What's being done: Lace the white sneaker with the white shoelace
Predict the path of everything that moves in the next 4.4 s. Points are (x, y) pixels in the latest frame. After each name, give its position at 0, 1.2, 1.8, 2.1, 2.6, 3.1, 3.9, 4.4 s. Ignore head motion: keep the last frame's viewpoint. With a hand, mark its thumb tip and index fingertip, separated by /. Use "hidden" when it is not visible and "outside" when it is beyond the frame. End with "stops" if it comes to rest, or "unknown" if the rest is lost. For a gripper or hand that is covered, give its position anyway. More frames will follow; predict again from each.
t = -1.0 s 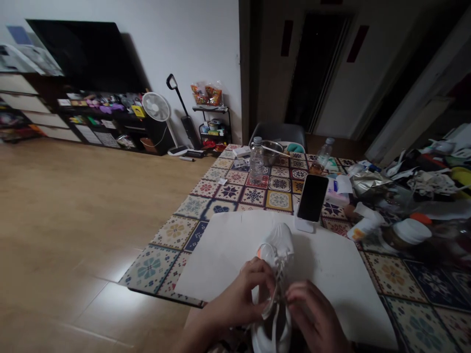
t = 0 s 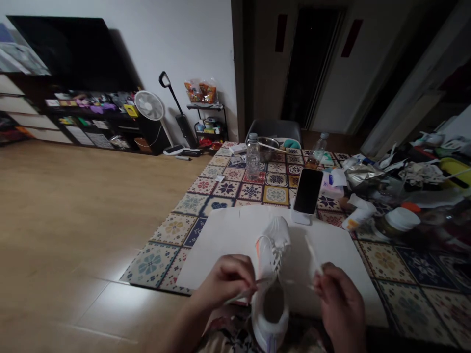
white shoelace: (275, 277) (275, 271) (274, 262) (278, 272) (277, 278) (279, 268) stops
left hand: (252, 289)/(251, 290) (276, 281)/(273, 286) (257, 248)/(252, 257) (231, 236)/(223, 243) (258, 274)/(258, 283) (269, 272)/(265, 279) (280, 278)/(274, 277) (279, 278)/(279, 275)
right hand: (322, 276)/(318, 284) (279, 285)/(273, 283) unknown

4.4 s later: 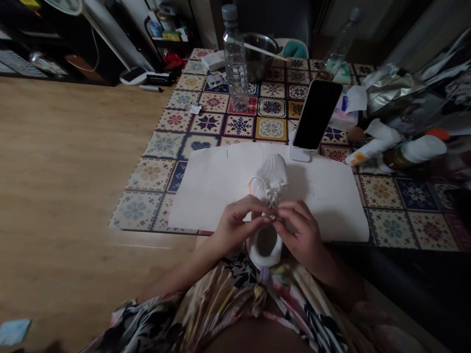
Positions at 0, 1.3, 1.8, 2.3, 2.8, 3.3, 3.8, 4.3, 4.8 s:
white shoelace: (272, 211) (268, 211) (268, 212) (275, 234) (271, 222) (271, 222) (269, 220) (271, 218) (273, 232)
left hand: (271, 222)/(271, 218) (263, 199)/(259, 203) (258, 218)/(256, 218) (267, 227)/(269, 223) (270, 224)/(266, 223) (272, 227)/(266, 226) (263, 227)/(256, 231) (188, 215)/(196, 226) (278, 246)/(271, 238)
right hand: (275, 220)/(270, 217) (271, 238)/(271, 241) (266, 222)/(255, 219) unknown

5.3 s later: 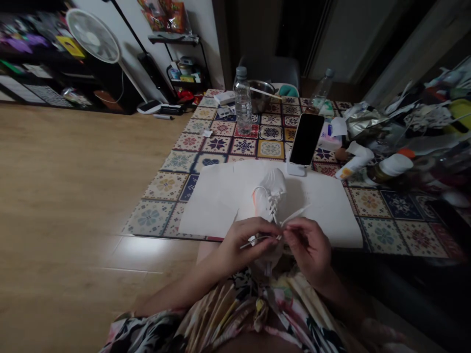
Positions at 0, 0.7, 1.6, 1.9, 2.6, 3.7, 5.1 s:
white shoelace: (278, 225) (270, 227) (268, 219) (268, 219) (270, 217) (270, 217) (270, 213)
left hand: (275, 244)/(279, 241) (276, 235)/(271, 226) (235, 200)/(235, 201) (249, 222)/(250, 229) (261, 220)/(258, 225) (273, 221)/(264, 224) (274, 216)/(266, 218)
right hand: (285, 234)/(284, 229) (278, 237)/(265, 236) (306, 224)/(302, 238) (281, 229)/(280, 231) (288, 223)/(282, 229) (274, 219)/(272, 223) (273, 221)/(268, 223)

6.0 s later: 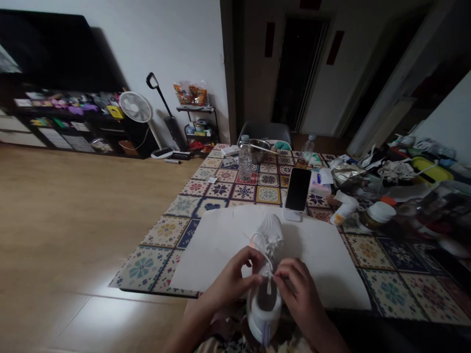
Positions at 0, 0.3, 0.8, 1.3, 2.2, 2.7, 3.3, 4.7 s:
white sneaker: (266, 273) (266, 273) (266, 273) (266, 273) (266, 273) (268, 280) (251, 234) (251, 234)
white shoelace: (269, 271) (270, 275) (269, 277) (266, 267) (273, 250) (278, 259) (255, 210) (253, 220)
left hand: (266, 279)/(262, 264) (266, 283)/(267, 277) (268, 286)/(264, 283) (241, 267)/(240, 277) (276, 257)/(279, 243) (277, 262)/(274, 258) (251, 211)/(248, 213) (254, 216)/(251, 216)
right hand: (277, 276)/(274, 278) (285, 346)/(285, 352) (279, 280)/(270, 279) (286, 278)/(285, 288) (273, 252)/(271, 256) (273, 275)/(271, 257) (260, 203)/(258, 210) (254, 218)/(254, 216)

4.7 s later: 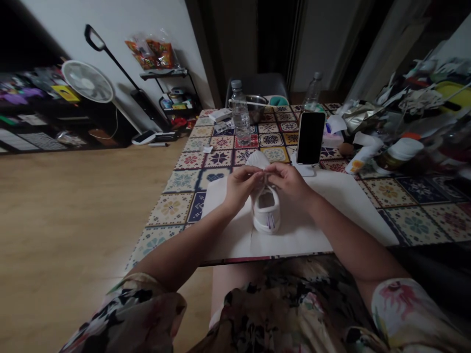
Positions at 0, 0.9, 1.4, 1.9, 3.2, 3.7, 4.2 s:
left hand: (265, 173)/(261, 174) (240, 159)/(245, 152) (242, 197)/(244, 193) (246, 195)/(243, 192) (261, 185)/(259, 181) (266, 181)/(262, 176) (267, 183)/(259, 180)
right hand: (265, 176)/(264, 175) (304, 148)/(304, 158) (285, 191)/(290, 193) (282, 193)/(283, 194) (266, 173)/(270, 175) (262, 178)/(267, 176) (266, 170)/(270, 172)

